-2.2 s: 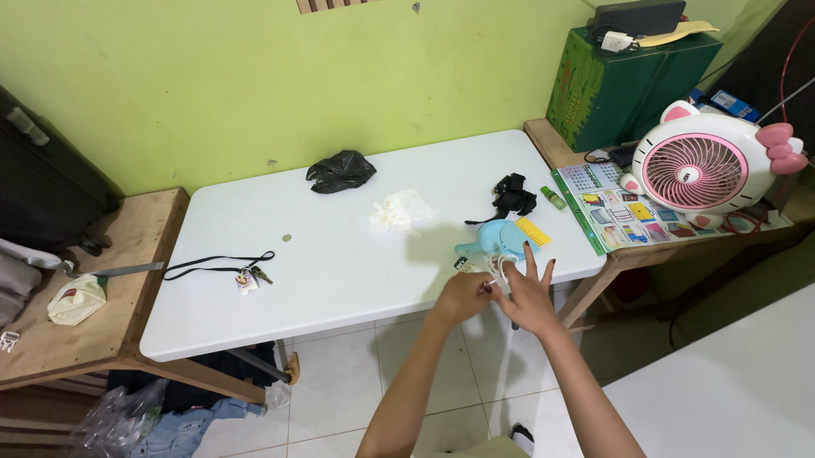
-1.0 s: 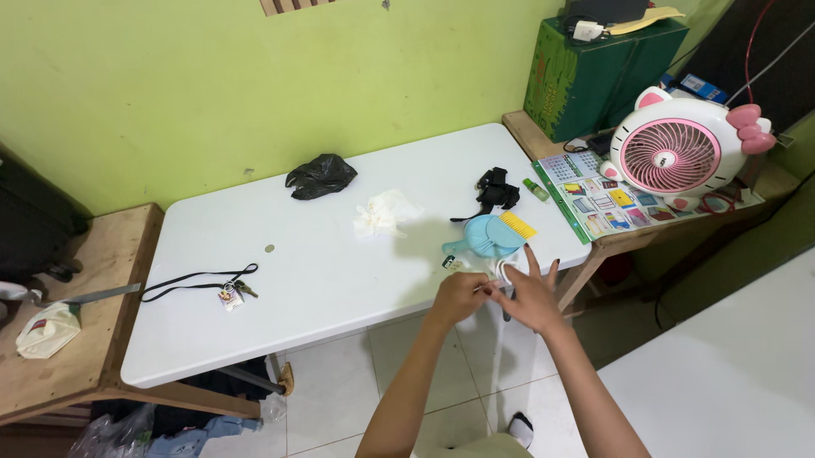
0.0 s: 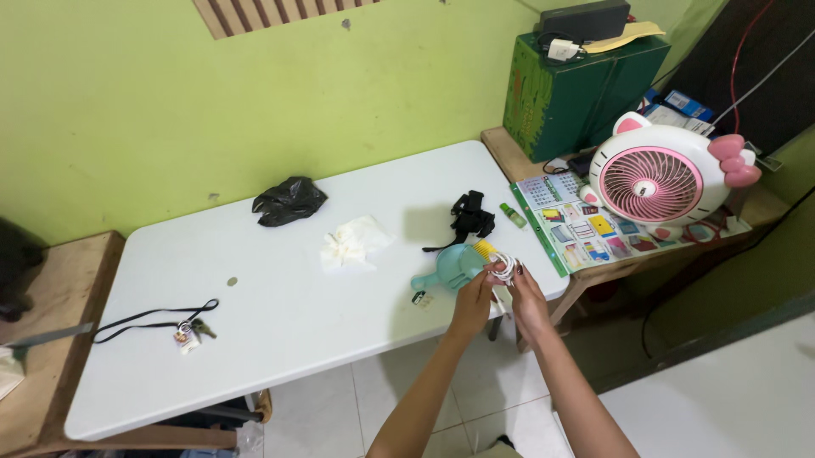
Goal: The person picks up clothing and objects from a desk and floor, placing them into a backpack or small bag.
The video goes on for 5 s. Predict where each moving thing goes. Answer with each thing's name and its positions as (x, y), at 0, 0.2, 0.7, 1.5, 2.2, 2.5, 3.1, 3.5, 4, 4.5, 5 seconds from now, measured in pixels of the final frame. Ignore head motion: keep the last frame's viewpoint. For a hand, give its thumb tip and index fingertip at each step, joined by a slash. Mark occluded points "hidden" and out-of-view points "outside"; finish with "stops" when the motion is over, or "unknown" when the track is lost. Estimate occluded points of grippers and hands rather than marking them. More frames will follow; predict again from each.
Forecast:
white charging cable: (502, 268) (514, 256) (532, 211) (535, 153) (549, 82) (550, 45) (541, 2) outside outside stops
left hand: (490, 279)/(500, 269) (490, 258)/(508, 259) (510, 222)/(512, 208) (519, 178)/(523, 164) (530, 123)/(532, 110) (528, 104)/(530, 86) (528, 67)/(528, 59) (529, 45)/(530, 35) (528, 39)/(528, 29) (534, 35)/(532, 23) (534, 36)/(532, 26)
right hand: (519, 271)/(504, 261) (528, 263)/(515, 257) (533, 242)/(531, 233) (539, 195)/(538, 188) (551, 140)/(550, 130) (551, 111)/(551, 97) (549, 71)/(549, 58) (547, 51)/(549, 37) (545, 43)/(547, 27) (544, 44)/(544, 31) (548, 44)/(553, 26)

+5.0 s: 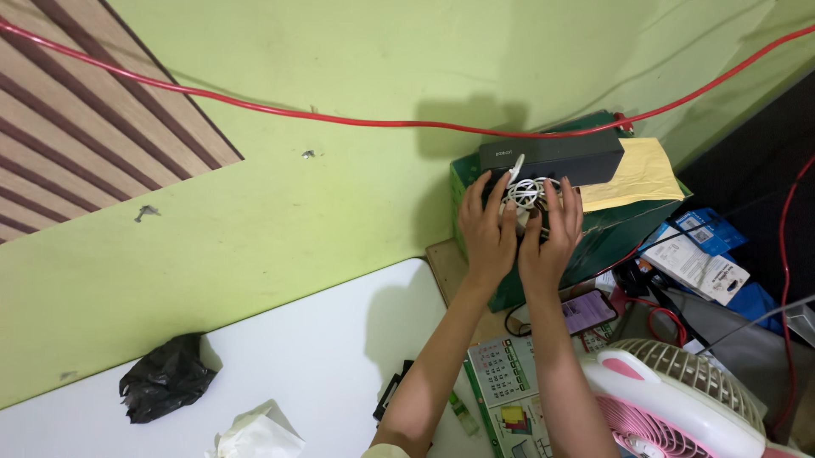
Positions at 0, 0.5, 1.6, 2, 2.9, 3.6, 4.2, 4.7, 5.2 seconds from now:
white charging cable: (527, 192) (549, 201) (549, 201) (549, 201) (549, 201) hidden hidden hidden hidden
left hand: (510, 204)/(507, 178) (502, 216)/(476, 184) (468, 287)/(443, 253) (424, 335)/(406, 304) (365, 413)/(350, 386) outside/(303, 456) outside outside outside
right hand: (536, 213)/(546, 183) (528, 232)/(547, 198) (496, 290)/(516, 258) (454, 335)/(469, 306) (390, 406)/(393, 378) (341, 451)/(332, 428) outside outside outside

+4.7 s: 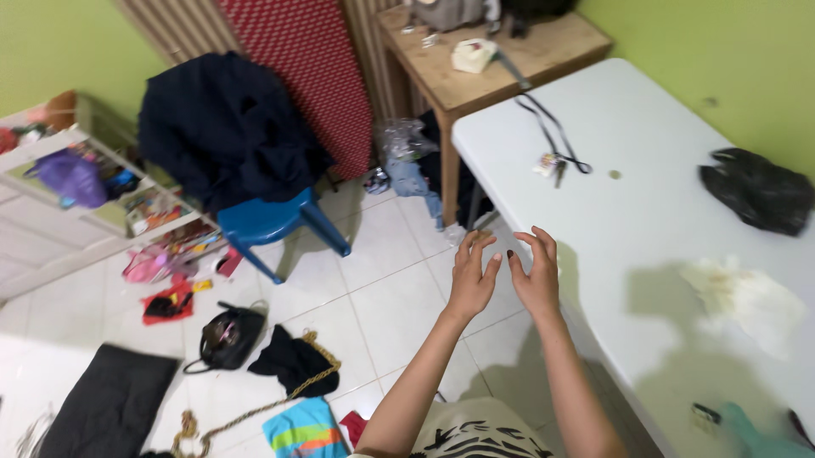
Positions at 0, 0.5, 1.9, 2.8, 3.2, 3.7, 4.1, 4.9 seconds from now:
left hand: (498, 257)/(493, 239) (379, 218)/(373, 205) (233, 212)/(223, 214) (142, 225)/(133, 230) (130, 232)/(124, 239) (151, 254)/(146, 264) (167, 276)/(164, 283) (196, 310)/(193, 318)
right hand: (512, 254)/(517, 236) (394, 211)/(395, 196) (242, 199)/(233, 192) (155, 217)/(143, 214) (141, 225)/(130, 224) (164, 246)/(154, 248) (183, 258)/(173, 259) (215, 289)/(206, 294)

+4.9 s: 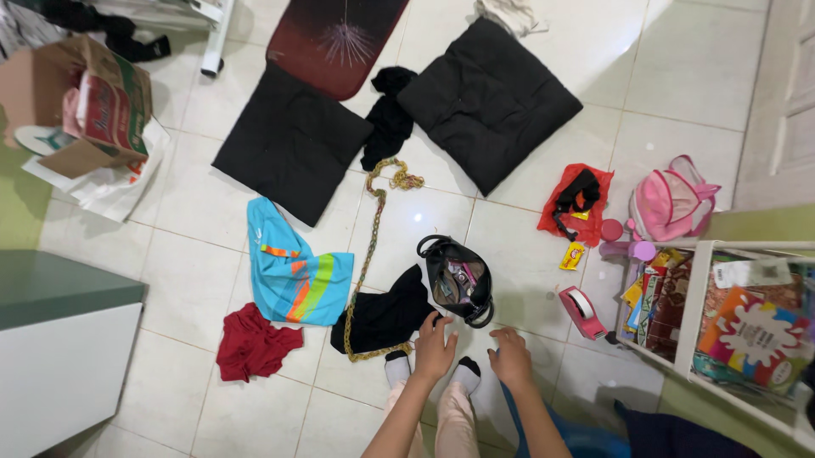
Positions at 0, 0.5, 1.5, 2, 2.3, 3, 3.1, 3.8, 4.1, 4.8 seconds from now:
black leather handbag: (458, 280) (458, 280) (439, 245) (451, 277) (470, 303) (557, 344) (575, 351) outside outside outside
left hand: (455, 335)/(449, 320) (448, 321)/(445, 308) (446, 320)/(448, 290) (453, 316)/(453, 302) (468, 338)/(469, 325) (540, 383)/(548, 368) (561, 390)/(570, 376) outside outside outside
right hand: (490, 354)/(492, 335) (471, 327)/(473, 304) (456, 299)/(457, 290) (460, 313)/(460, 305) (476, 337)/(478, 328) (554, 382)/(561, 375) (572, 386)/(581, 378) outside outside outside

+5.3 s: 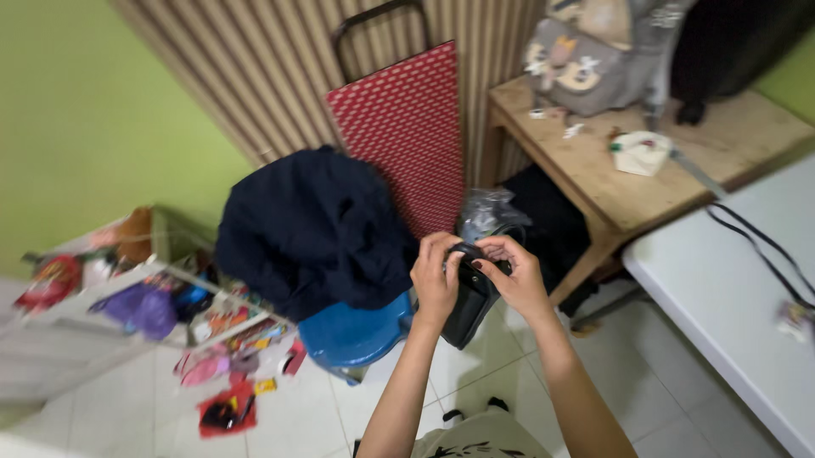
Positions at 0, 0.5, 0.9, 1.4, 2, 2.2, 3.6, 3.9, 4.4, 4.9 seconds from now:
black leather handbag: (469, 300) (595, 313) (729, 331) outside outside outside (724, 280) (742, 257) (767, 268) (774, 284)
left hand: (460, 249)/(455, 241) (607, 237)/(605, 228) (777, 239)/(782, 229) outside outside (814, 167)/outside (684, 152)/(691, 141) (737, 185)/(744, 175) (740, 197)/(743, 201) (722, 208)/(731, 208)
right hand: (475, 262)/(479, 246) (607, 295)/(621, 276) (728, 314)/(742, 308) outside outside (786, 226)/(806, 238) (690, 232)/(700, 233) (689, 229)/(703, 229) (726, 242)/(735, 237) (721, 248)/(733, 258)

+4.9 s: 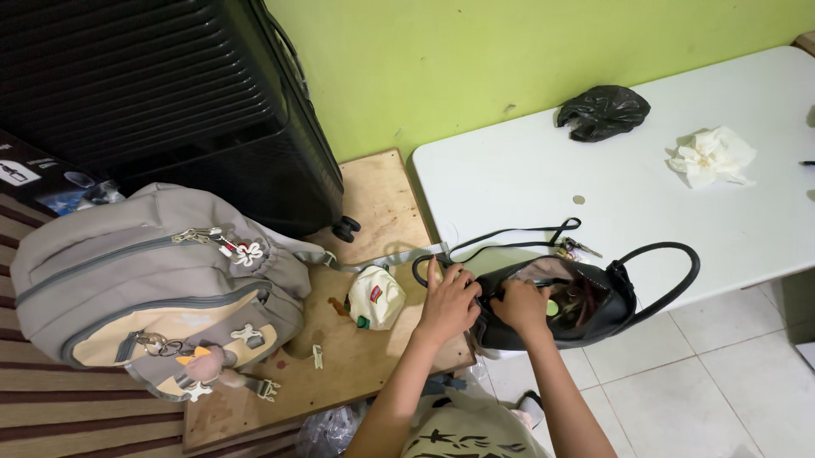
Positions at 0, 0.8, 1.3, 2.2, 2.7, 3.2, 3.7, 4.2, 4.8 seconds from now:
left hand: (472, 303)/(474, 296) (476, 305)/(473, 301) (489, 301)/(488, 290) (505, 307)/(496, 281) (501, 300)/(496, 289) (506, 302)/(498, 296) (517, 301)/(508, 295) (509, 296)/(502, 291) (500, 292)/(498, 283)
right hand: (493, 303)/(503, 297) (493, 290)/(503, 290) (505, 289)/(506, 287) (504, 295)/(502, 286) (506, 289)/(512, 286) (535, 292)/(540, 291) (567, 294)/(575, 292) (600, 294)/(608, 293) (617, 283)/(627, 284)

